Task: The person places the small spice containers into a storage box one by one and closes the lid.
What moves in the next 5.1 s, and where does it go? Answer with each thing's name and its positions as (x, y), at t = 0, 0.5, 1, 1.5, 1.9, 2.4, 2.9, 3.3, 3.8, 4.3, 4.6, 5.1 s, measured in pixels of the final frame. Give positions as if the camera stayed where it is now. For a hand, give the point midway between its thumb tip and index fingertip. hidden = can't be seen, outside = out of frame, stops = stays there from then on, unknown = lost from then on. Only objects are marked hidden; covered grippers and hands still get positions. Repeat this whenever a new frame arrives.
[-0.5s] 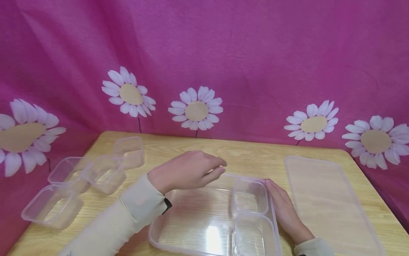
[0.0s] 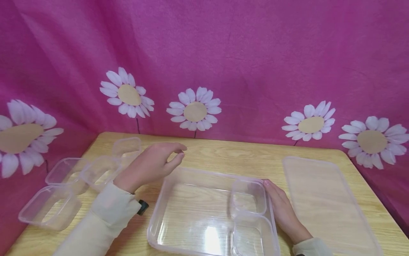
small clear plastic container: (127, 150) (127, 150) (127, 150) (127, 150) (126, 150) (133, 151) (138, 153) (142, 155) (143, 155) (143, 155) (144, 156) (147, 155)
left hand: (189, 153) (168, 149) (156, 148) (147, 146) (148, 150) (149, 152) (153, 152) (159, 153) (160, 154) (153, 164) (156, 164) (157, 162)

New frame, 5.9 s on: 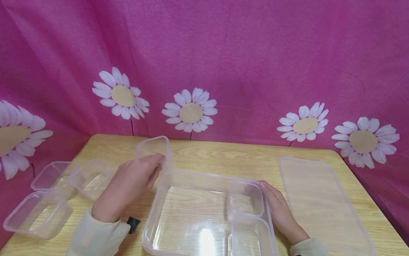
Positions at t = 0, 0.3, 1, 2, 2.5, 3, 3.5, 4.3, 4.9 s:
small clear plastic container: (154, 156) (159, 159) (174, 170) (190, 193) (202, 207) (206, 214) (208, 220) (211, 225) (212, 230)
left hand: (166, 164) (171, 167) (184, 183) (194, 208) (201, 221) (206, 229) (211, 234) (217, 249) (216, 255)

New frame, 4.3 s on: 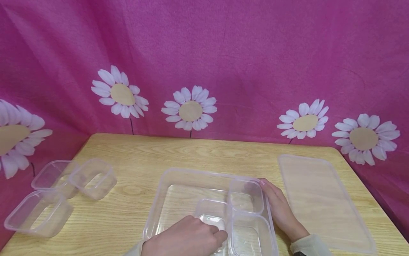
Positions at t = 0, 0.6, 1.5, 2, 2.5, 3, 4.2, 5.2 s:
small clear plastic container: (212, 223) (212, 228) (213, 231) stops
left hand: (218, 247) (217, 253) outside outside (216, 253) (214, 231) (187, 185) (135, 166)

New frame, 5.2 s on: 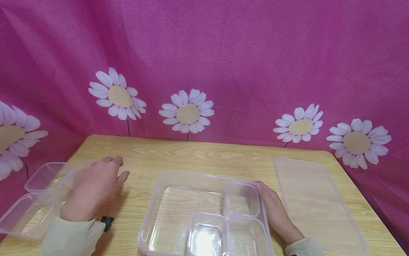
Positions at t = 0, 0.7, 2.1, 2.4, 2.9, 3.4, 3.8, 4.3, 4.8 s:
small clear plastic container: (83, 179) hidden (96, 174) (97, 174) (97, 173) (97, 174) (98, 174) (101, 173) (101, 174)
left hand: (132, 168) (116, 174) (123, 180) (120, 180) (119, 180) (119, 181) (119, 180) (124, 181) (124, 181)

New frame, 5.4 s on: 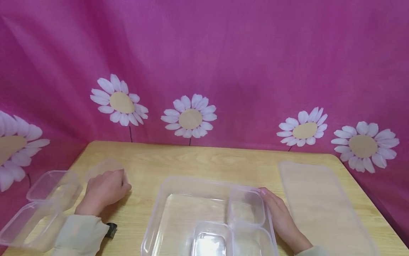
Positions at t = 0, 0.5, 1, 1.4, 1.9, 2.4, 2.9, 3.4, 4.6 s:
small clear plastic container: (107, 176) (107, 177) (119, 172) (132, 164) (157, 162) (170, 161) (183, 163) (195, 167) (208, 190)
left hand: (128, 185) (127, 184) (134, 178) (144, 175) (164, 175) (180, 172) (195, 176) (202, 179) (209, 209)

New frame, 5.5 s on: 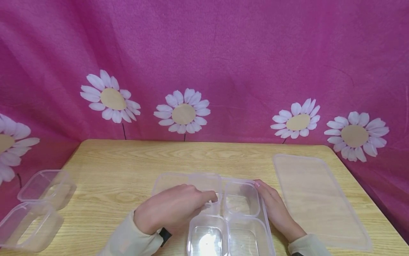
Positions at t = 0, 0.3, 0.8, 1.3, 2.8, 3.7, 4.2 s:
left hand: (212, 203) (213, 206) (212, 207) (213, 212) (216, 209) (212, 209) (213, 199)

